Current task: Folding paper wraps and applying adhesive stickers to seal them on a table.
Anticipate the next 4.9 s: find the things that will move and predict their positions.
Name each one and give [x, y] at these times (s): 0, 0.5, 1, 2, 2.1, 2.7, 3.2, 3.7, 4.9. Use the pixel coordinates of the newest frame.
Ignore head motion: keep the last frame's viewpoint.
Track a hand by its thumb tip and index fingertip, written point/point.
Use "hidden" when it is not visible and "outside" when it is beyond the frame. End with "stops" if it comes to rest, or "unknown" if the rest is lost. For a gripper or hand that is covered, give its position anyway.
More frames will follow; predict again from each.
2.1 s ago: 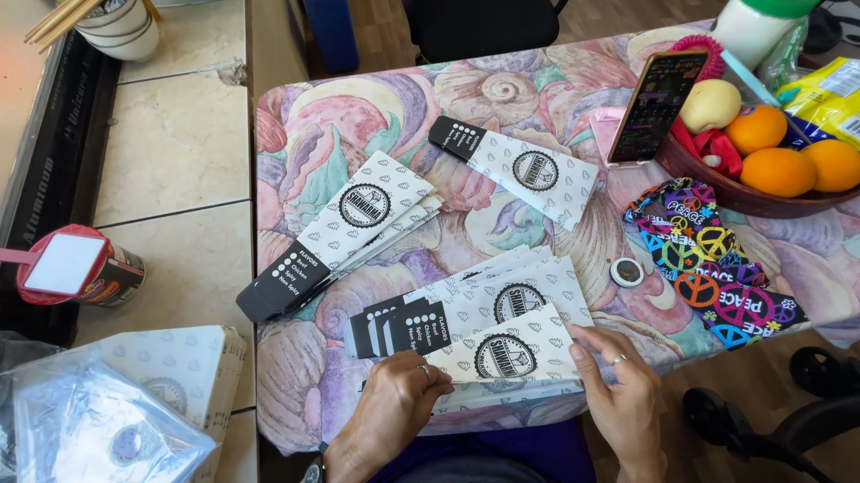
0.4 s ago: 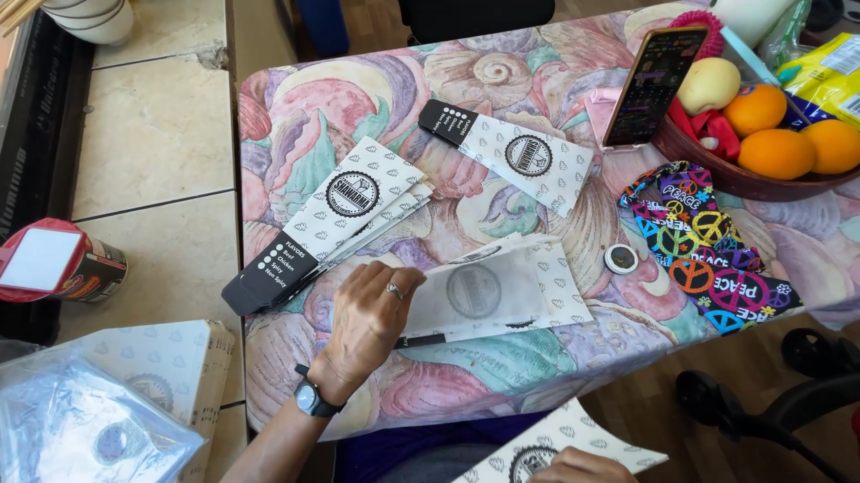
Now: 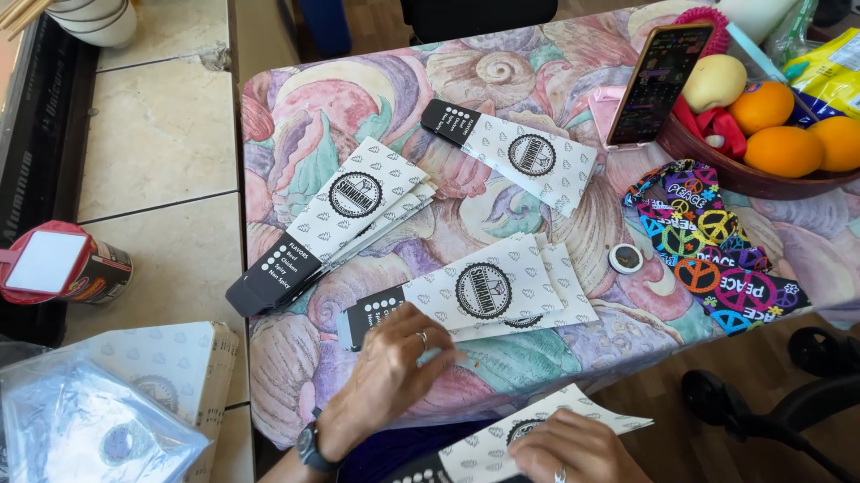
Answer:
bunch of folded shawarma paper wraps: [517, 440] [497, 433] [491, 446] [525, 438] [528, 453] [494, 409] [557, 445] [513, 434] [497, 429]
printed shawarma paper wrap: hidden hidden hidden [470, 331] [475, 330] [456, 297] hidden hidden hidden
printed shawarma paper wrap: hidden hidden hidden hidden hidden [530, 354] [458, 309] [458, 307] hidden
left hand: [466, 355]/[447, 360] [482, 424]/[470, 433] [484, 420]/[474, 419] [417, 301]/[419, 268] [418, 300]/[419, 271] [477, 396]/[474, 359] [410, 272]/[410, 275] [457, 341]/[428, 326] [412, 281]/[418, 281]
right hand: [521, 460]/[525, 464] [507, 419]/[507, 420] [492, 424]/[499, 407] outside outside [518, 410]/[525, 381] outside/[545, 480] [547, 449]/[546, 469] [520, 444]/[513, 404]

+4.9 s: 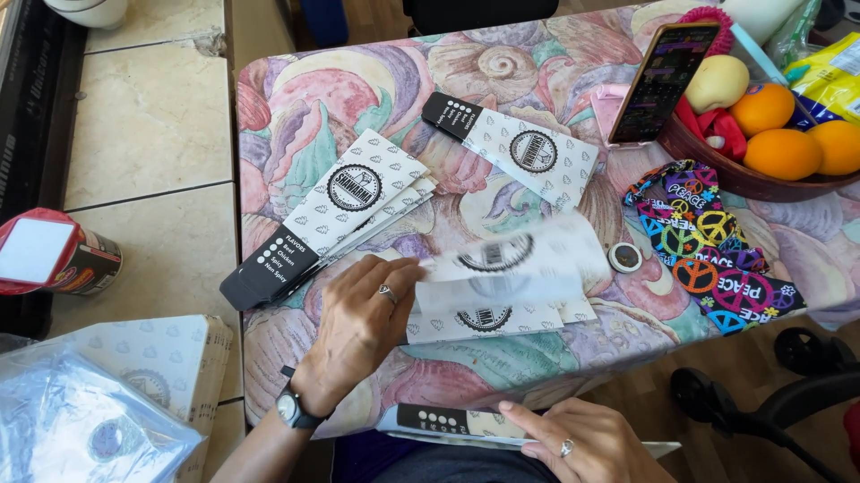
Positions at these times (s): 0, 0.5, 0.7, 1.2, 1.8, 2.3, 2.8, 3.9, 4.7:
bunch of folded shawarma paper wraps: [497, 427] [486, 422] [491, 402] [489, 427] [515, 440] [545, 441] [498, 396] [494, 404] [520, 446]
printed shawarma paper wrap: [484, 279] [459, 285] [459, 285] [459, 285] [459, 285] hidden hidden hidden hidden
printed shawarma paper wrap: hidden hidden hidden hidden [466, 340] [464, 269] [455, 292] [455, 292] hidden
left hand: [415, 276]/[422, 276] [464, 345]/[454, 341] [486, 419]/[474, 408] [482, 411]/[472, 407] [420, 298]/[420, 301] [412, 283]/[413, 289] [496, 407]/[469, 415] [491, 403]/[482, 393] [424, 260]/[411, 263]
right hand: [520, 441]/[515, 401] [515, 425]/[507, 405] [515, 412]/[506, 397] [501, 418]/[504, 412] [547, 451]/[526, 432] [532, 474]/[553, 478] [508, 393]/[520, 407] [498, 401]/[502, 391] outside

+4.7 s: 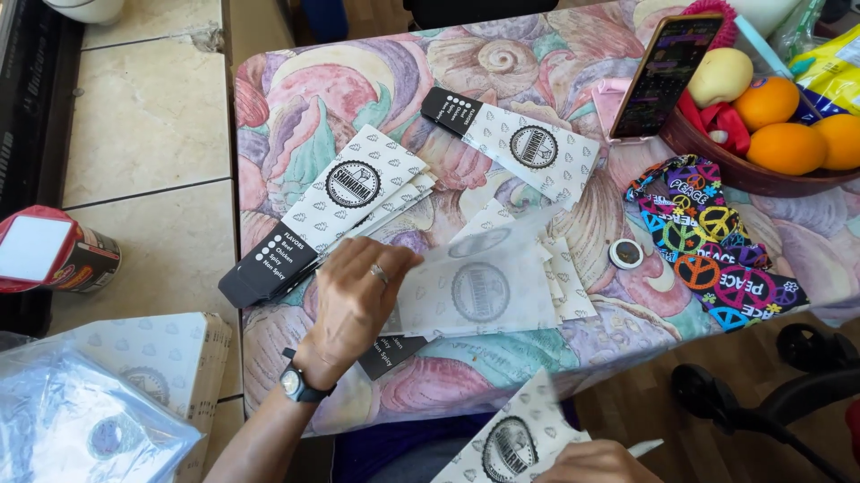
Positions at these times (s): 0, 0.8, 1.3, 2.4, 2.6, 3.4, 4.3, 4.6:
bunch of folded shawarma paper wraps: [517, 443] [499, 412] [500, 411] [505, 440] [504, 406] [499, 414] [528, 459] [523, 457]
printed shawarma paper wrap: hidden hidden hidden hidden hidden hidden [480, 305] [468, 278]
left hand: [420, 256]/[407, 260] [491, 404]/[473, 409] [497, 413]/[476, 407] [452, 305]/[423, 309] [506, 426]/[471, 406] [496, 408]/[486, 392] [435, 276]/[435, 278] [440, 295]/[435, 294]
right hand: outside [503, 409]/[511, 395] [505, 419]/[516, 397] [530, 456]/[545, 452] [512, 421]/[530, 422] [507, 409]/[514, 393] outside outside

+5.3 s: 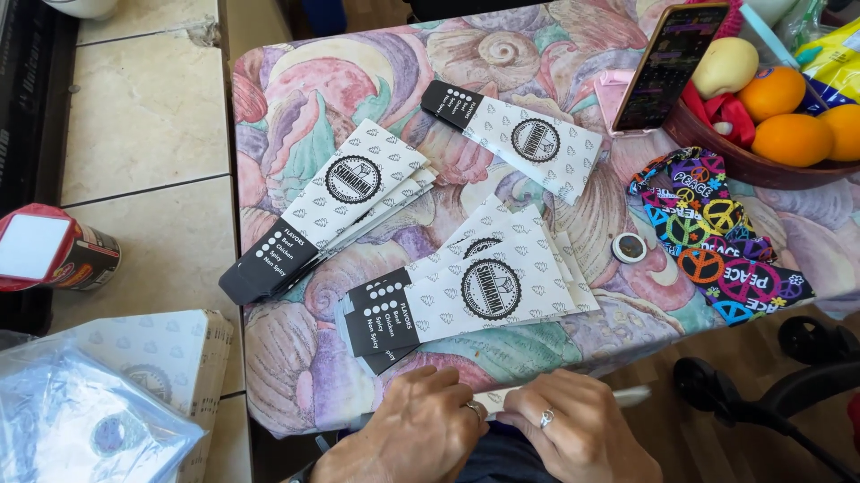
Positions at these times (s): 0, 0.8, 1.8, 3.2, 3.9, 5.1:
bunch of folded shawarma paper wraps: [494, 401] [496, 404] [482, 403] [499, 405] [538, 411] [450, 271]
printed shawarma paper wrap: hidden hidden hidden [508, 364] [465, 274] hidden
left hand: [475, 410]/[456, 433] [493, 406]/[468, 402] [420, 264]/[410, 270] [478, 422]/[465, 387] [387, 288]/[425, 296] [463, 327]/[421, 248]
right hand: [496, 405]/[511, 410] [506, 397]/[517, 386] [523, 437]/[543, 443] [536, 410]/[535, 412] [645, 397]/[628, 381] [464, 313]/[463, 233]

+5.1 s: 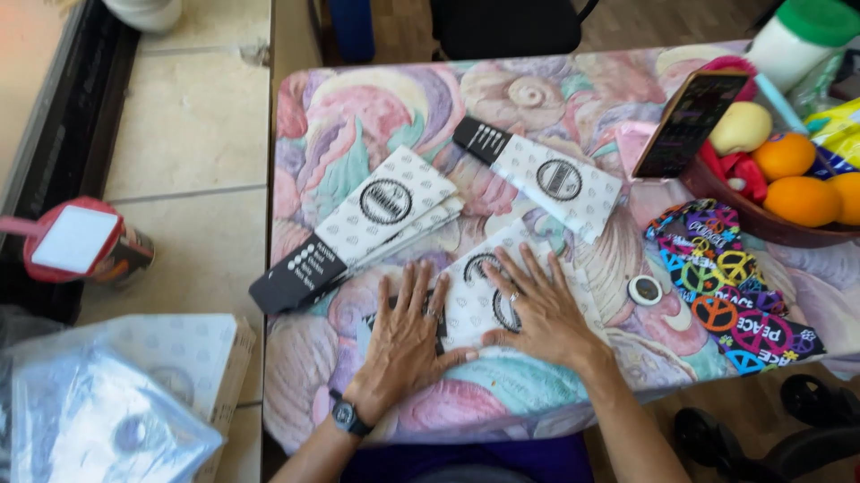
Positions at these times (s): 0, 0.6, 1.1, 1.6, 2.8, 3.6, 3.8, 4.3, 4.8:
bunch of folded shawarma paper wraps: [473, 298] [492, 313] [516, 313] [494, 312] stops
bunch of folded shawarma paper wraps: [363, 221] [363, 221] [363, 221] [363, 221] [363, 221] [386, 238] [513, 340] [517, 373] [508, 379]
left hand: [480, 354]/[446, 273] [437, 338]/[444, 281] unknown
right hand: [480, 341]/[485, 263] [509, 381]/[506, 289] [543, 365]/[552, 278] [519, 371]/[468, 279] [571, 319]/[580, 271] [602, 327]/[616, 292] [605, 377]/[650, 306] [586, 371]/[606, 322] [620, 369]/[627, 345]

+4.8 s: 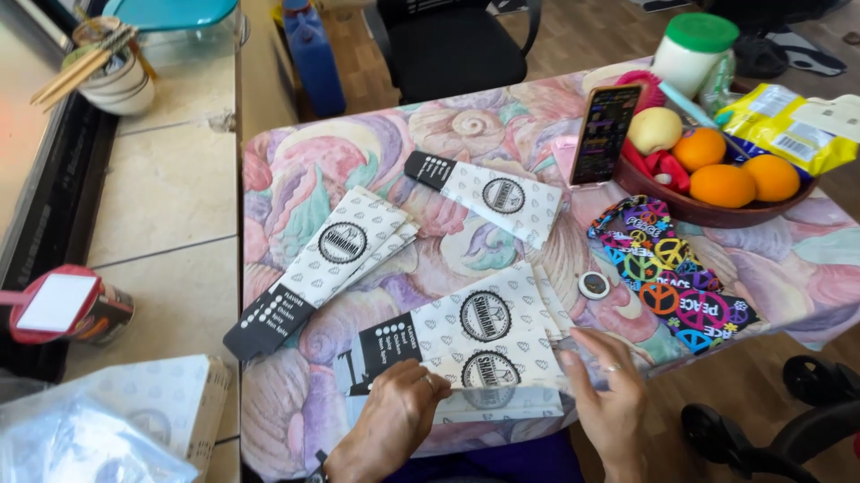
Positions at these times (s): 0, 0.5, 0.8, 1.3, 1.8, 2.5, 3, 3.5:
bunch of folded shawarma paper wraps: [470, 382] [468, 384] [472, 381] [473, 391] [474, 391] [474, 395] [479, 431] hidden
printed shawarma paper wrap: hidden hidden hidden hidden hidden hidden [492, 381] [463, 306]
left hand: [448, 388]/[443, 392] [453, 390]/[447, 395] [471, 407]/[455, 396] [472, 403]/[459, 410] [476, 409]/[464, 414] [477, 415]/[461, 413] [441, 382]/[448, 390] [418, 284]/[432, 278]
right hand: [568, 357]/[572, 334] [488, 389]/[484, 376] [492, 388]/[493, 390] [494, 400]/[492, 391] [489, 405]/[484, 395] [481, 404]/[487, 399] [501, 436]/[507, 443] unknown

